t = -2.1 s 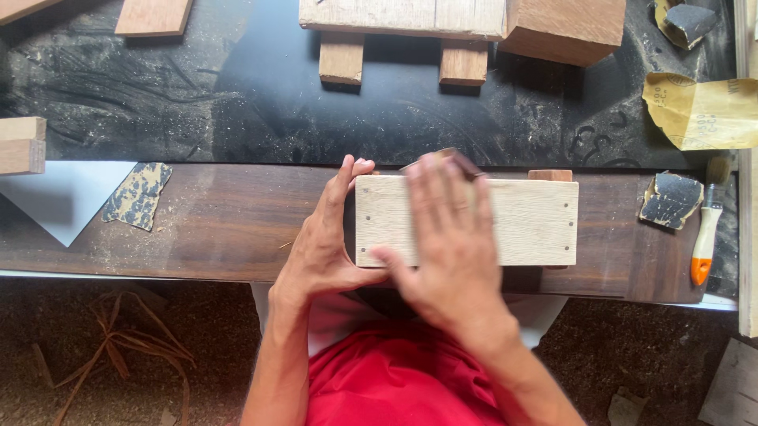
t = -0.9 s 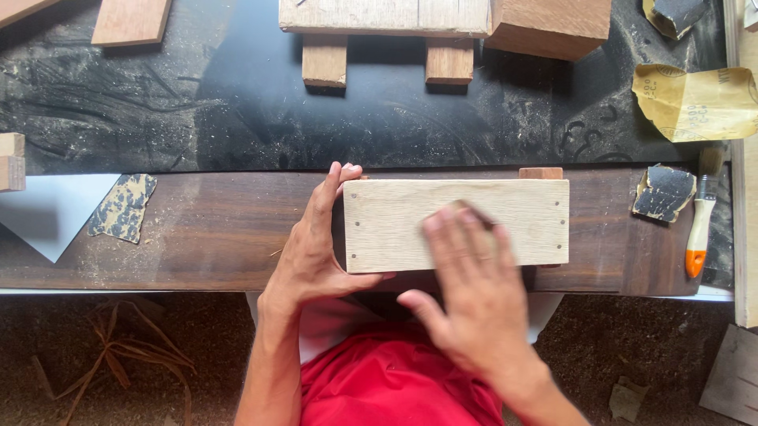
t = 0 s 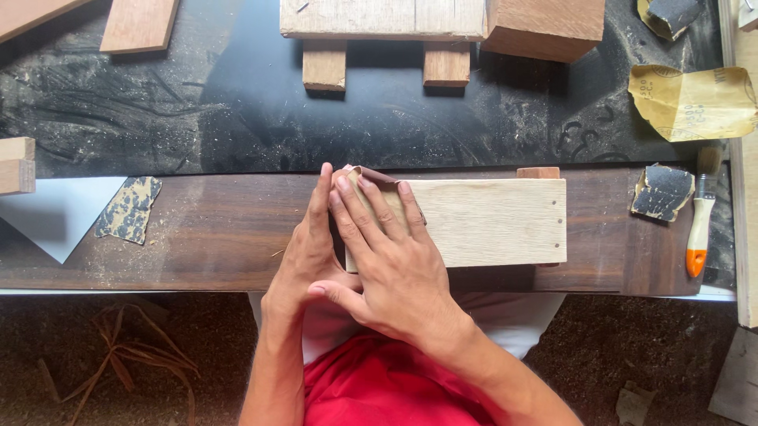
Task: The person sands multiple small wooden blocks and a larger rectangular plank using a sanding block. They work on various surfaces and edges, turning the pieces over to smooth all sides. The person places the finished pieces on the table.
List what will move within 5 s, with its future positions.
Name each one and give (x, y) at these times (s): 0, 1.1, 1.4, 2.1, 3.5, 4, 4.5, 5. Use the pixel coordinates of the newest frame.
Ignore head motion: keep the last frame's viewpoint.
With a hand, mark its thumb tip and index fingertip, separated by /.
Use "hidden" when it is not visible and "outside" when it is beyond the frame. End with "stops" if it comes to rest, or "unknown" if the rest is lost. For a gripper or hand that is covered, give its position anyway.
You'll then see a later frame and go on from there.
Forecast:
pale plank assembly with reddish wooden legs: (456, 222) (452, 222) (459, 222) (368, 273) (445, 265) (457, 265) (435, 261) (457, 230)
folded tan and maroon sandpaper: (379, 199) (386, 251) (434, 222) (443, 215) (477, 274) (510, 175) (460, 229) (422, 322)
left hand: (378, 267)/(322, 168) (386, 263)/(315, 165) (387, 273)/(348, 167) (387, 414)/(206, 184) (501, 306)/(502, 176) (451, 297)/(454, 133) (454, 212)/(471, 158) (467, 211)/(462, 134)
right hand: (308, 291)/(337, 190) (365, 335)/(349, 269) (434, 263)/(400, 231) (442, 282)/(434, 249) (477, 362)/(446, 346) (537, 407)/(464, 216) outside/(424, 273) outside/(404, 343)

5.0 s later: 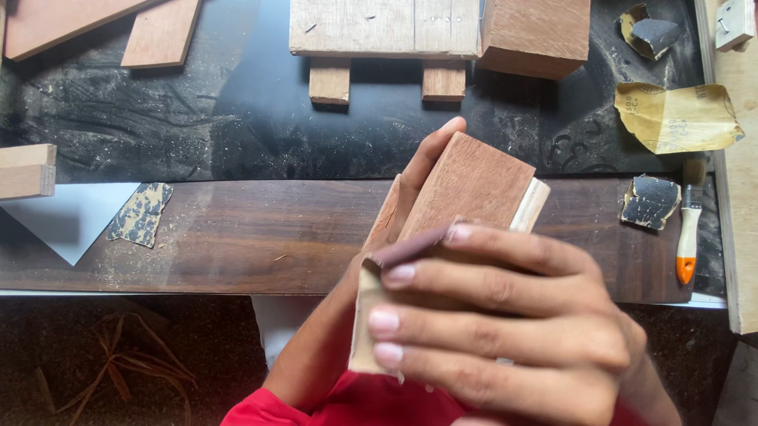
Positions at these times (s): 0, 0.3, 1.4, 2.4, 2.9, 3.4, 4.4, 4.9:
pale plank assembly with reddish wooden legs: (448, 231) (440, 249) (444, 227) (431, 254) (425, 256) (447, 214) (433, 244) (449, 219)
folded tan and maroon sandpaper: (409, 298) (469, 161) (413, 301) (451, 172) (425, 223) (405, 291) (446, 223) (404, 302)
left hand: (456, 212)/(452, 144) (441, 213)/(473, 185) (447, 216)/(444, 142) (431, 214)/(464, 178) (444, 198)/(460, 143) (460, 209)/(447, 129) (426, 155)/(460, 139) (440, 192)/(444, 135)
right hand: outside/(393, 322) (481, 361)/(427, 218) outside/(401, 315) (482, 363)/(424, 228) (450, 377)/(401, 258) outside/(374, 336) (492, 378)/(422, 260) outside/(379, 344)

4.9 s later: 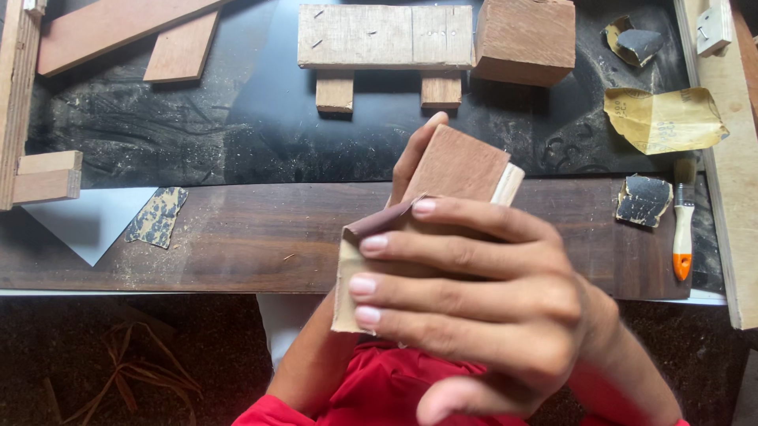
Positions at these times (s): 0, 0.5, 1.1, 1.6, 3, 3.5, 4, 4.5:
pale plank assembly with reddish wooden legs: (441, 213) (422, 234) (432, 235) (434, 215) (429, 236) (441, 209) (429, 237) (428, 239)
folded tan and maroon sandpaper: (391, 267) (423, 172) (458, 167) (404, 250) (443, 175) (417, 250) (453, 181) (439, 203)
left hand: (431, 186)/(435, 137) (424, 127)/(476, 148) (423, 118)/(482, 134) (424, 177)/(436, 128) (433, 134)/(477, 135) (423, 151)/(467, 153) (426, 115)/(492, 122) (429, 114)/(482, 138)
right hand: outside/(370, 309) (449, 308)/(403, 212) (487, 289)/(435, 210) (433, 414)/(383, 292) (481, 308)/(427, 220) (452, 396)/(398, 293) (493, 313)/(435, 223) (477, 335)/(420, 247)

